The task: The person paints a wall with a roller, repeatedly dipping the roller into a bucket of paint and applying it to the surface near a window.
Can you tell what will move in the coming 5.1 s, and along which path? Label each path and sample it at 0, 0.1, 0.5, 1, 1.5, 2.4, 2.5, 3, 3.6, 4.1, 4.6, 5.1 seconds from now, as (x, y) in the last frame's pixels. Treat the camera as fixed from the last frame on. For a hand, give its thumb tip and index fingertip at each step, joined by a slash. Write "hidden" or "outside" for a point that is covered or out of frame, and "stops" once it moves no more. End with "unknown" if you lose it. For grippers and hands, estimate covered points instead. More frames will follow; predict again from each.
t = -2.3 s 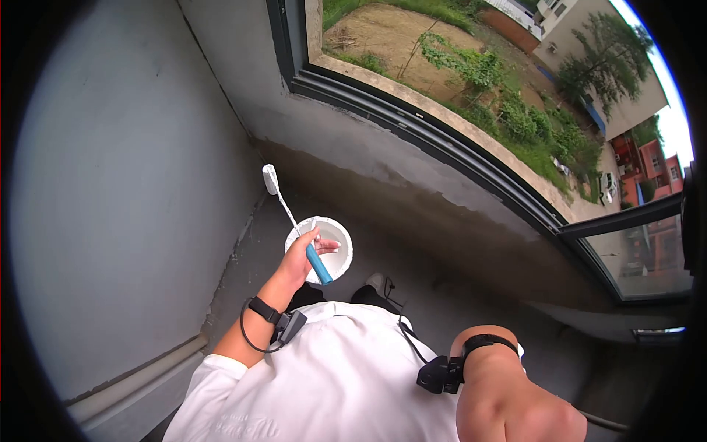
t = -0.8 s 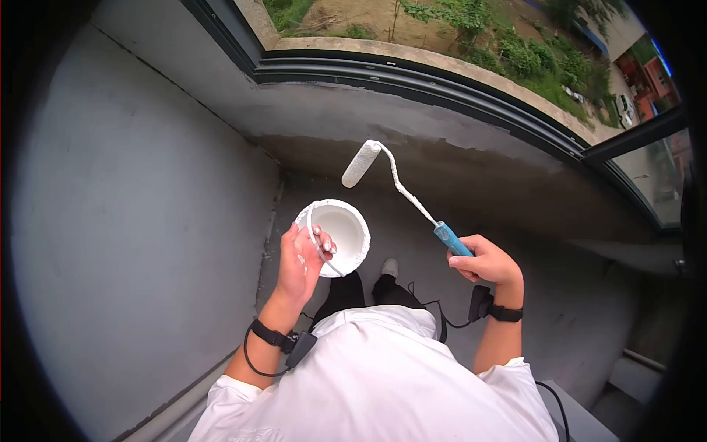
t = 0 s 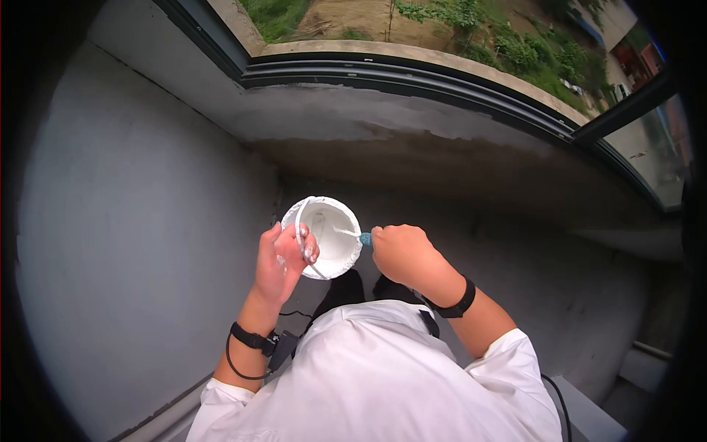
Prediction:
white paint bucket: (323, 238) (319, 241) (292, 252) (261, 273) (263, 282) (281, 275) (267, 272) (239, 267) (209, 261) stops
paint roller with blue handle: (346, 233) (340, 232) (324, 233) (341, 265) (353, 271) (354, 268) (343, 270) (318, 275) (291, 267) (281, 268) stops
left hand: (274, 222)/(301, 237) (271, 220)/(298, 235) (248, 228)/(276, 246) (229, 246)/(260, 265) (240, 260)/(266, 276) (250, 254)/(268, 270) (252, 251)/(266, 267) (234, 244)/(244, 259) (190, 235)/(202, 250) stops
right hand: (384, 251)/(386, 249) (379, 245)/(382, 246) (371, 239)/(380, 233) (404, 289)/(418, 284) (410, 305)/(416, 290) (403, 300)/(401, 284) (396, 304)/(395, 289) (356, 314)/(359, 298) (325, 306)/(325, 290) (313, 304)/(313, 288) stops

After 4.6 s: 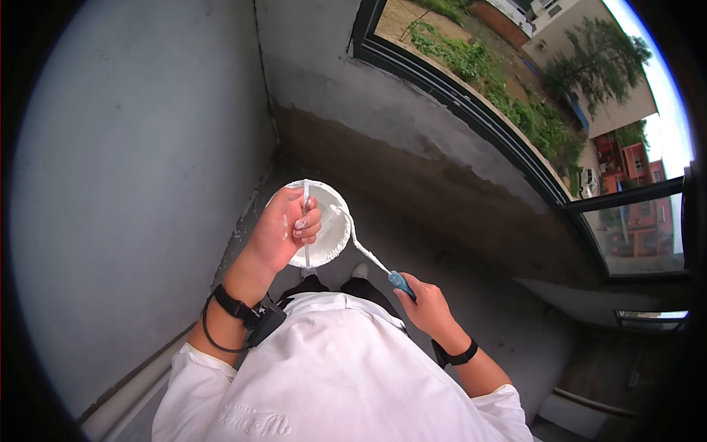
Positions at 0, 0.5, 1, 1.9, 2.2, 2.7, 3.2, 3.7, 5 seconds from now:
white paint bucket: (309, 224) (310, 223) (310, 222) (313, 216) (318, 215) (330, 209) (339, 212) (362, 210) (412, 199)
paint roller with blue handle: (363, 251) (361, 251) (362, 248) (362, 247) (367, 247) (373, 244) (381, 246) (397, 243) (438, 229)
left hand: (298, 188)/(307, 209) (292, 186)/(302, 206) (292, 187)/(301, 207) (296, 177)/(305, 198) (303, 178)/(310, 199) (315, 171)/(322, 193) (322, 172)/(331, 193) (341, 164)/(351, 187) (388, 155)/(394, 176)
right hand: (398, 290)/(400, 276) (396, 292)/(397, 277) (395, 289)/(397, 277) (396, 288)/(397, 273) (400, 288)/(401, 274) (404, 284)/(406, 270) (411, 289)/(412, 276) (429, 285)/(430, 272) (463, 266)/(464, 257)

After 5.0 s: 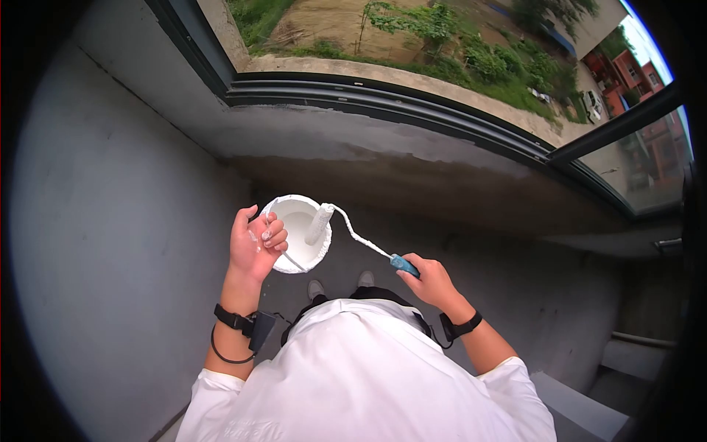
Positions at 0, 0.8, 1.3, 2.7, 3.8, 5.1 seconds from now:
white paint bucket: (294, 234) (240, 298) (245, 344) (262, 366) (254, 344) (242, 312)
paint roller with blue handle: (362, 241) (381, 162) (424, 173) (451, 179) (388, 155) (347, 174)
left hand: (255, 205)/(266, 221) (202, 299)/(215, 304) (202, 354)/(217, 356) (223, 383)/(235, 382) (221, 356)/(231, 356) (221, 317)/(229, 320)
right hand: (401, 273)/(403, 262) (409, 188)/(415, 183) (447, 202)/(454, 203) (472, 202)/(478, 205) (416, 177)/(426, 180) (372, 195)/(374, 202)

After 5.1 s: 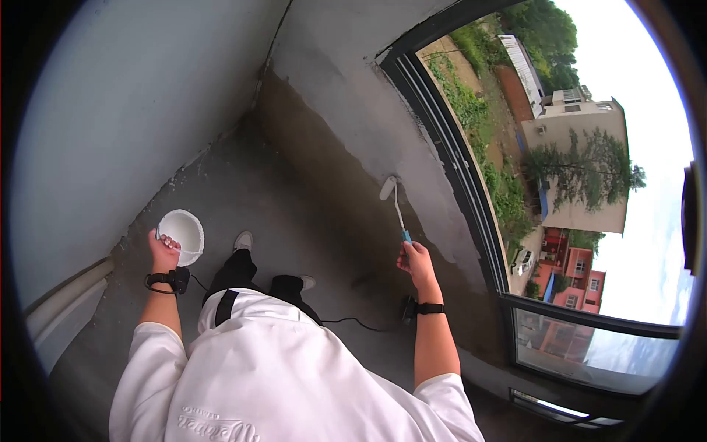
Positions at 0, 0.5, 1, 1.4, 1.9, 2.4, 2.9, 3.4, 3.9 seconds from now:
white paint bucket: (180, 238) (176, 253) (173, 255) (171, 249) (174, 251) (169, 260) (172, 248) (169, 256) (168, 263)
paint roller with blue handle: (398, 209) (422, 213) (387, 194) (421, 229) (399, 198) (411, 205) (435, 258) (395, 205) (403, 215)
left hand: (153, 227)/(161, 238) (151, 246)/(160, 256) (147, 250)/(157, 260) (148, 242)/(157, 252) (148, 247)/(156, 257) (144, 253)/(152, 263) (147, 243)/(153, 253) (145, 251)/(152, 261) (143, 256)/(151, 265)
right hand: (405, 240)/(400, 245) (435, 246)/(435, 255) (400, 218)/(405, 222) (429, 259)/(426, 258) (406, 234)/(404, 238) (416, 241)/(412, 244) (432, 287)/(427, 289) (402, 233)/(401, 239) (410, 246)/(410, 248)

